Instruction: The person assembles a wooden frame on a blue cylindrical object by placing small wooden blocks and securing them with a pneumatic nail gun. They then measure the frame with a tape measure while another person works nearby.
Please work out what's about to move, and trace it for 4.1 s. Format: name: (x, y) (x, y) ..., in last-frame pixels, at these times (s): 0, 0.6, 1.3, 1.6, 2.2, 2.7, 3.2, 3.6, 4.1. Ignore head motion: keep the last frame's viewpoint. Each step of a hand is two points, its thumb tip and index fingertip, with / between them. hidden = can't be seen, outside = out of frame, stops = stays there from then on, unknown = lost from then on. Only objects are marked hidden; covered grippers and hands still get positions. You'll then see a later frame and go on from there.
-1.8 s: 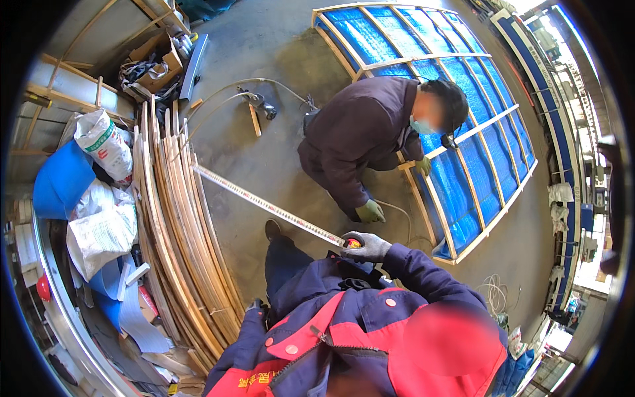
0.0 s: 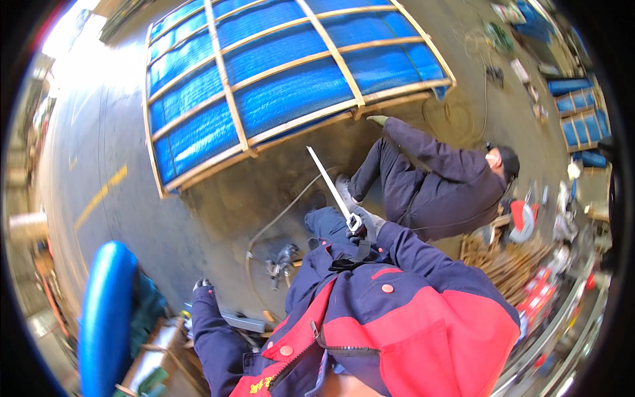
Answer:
red and yellow tape measure: (354, 223) (332, 198) (271, 187) (268, 183) (235, 119) (248, 86) (265, 92) (263, 91) (252, 128)
left hand: (207, 278)/(209, 277) (243, 168)/(246, 162) (310, 129)/(320, 128) (298, 133)/(308, 133) (289, 128)/(290, 133) (287, 116)/(289, 124) (290, 113)/(296, 131) (289, 114)/(294, 130) (273, 121)/(290, 115)
right hand: (351, 204)/(348, 220) (343, 186)/(330, 192) (283, 189)/(268, 185) (278, 183)/(266, 181) (258, 128)/(253, 117) (255, 93)/(261, 93) (275, 108)/(268, 88) (272, 106)/(265, 91) (263, 130)/(255, 123)

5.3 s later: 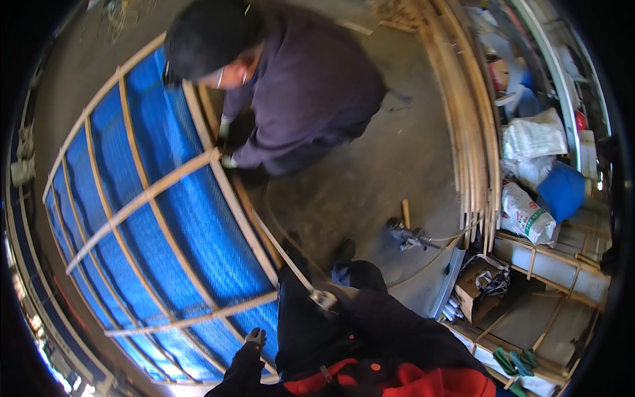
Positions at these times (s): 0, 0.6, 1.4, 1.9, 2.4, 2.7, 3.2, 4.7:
red and yellow tape measure: (323, 300) (453, 259) (471, 84) (420, 13) outside outside outside outside
left hand: (263, 330)/(262, 329) (280, 246)/(269, 243) (463, 82)/(464, 87) (408, 6)/(413, 8) outside outside outside outside
right hand: (320, 290)/(316, 300) (456, 241)/(450, 250) (477, 74)/(471, 67) (480, 37)/(480, 43) (416, 1)/(419, 3) outside outside (327, 3)/(319, 7)

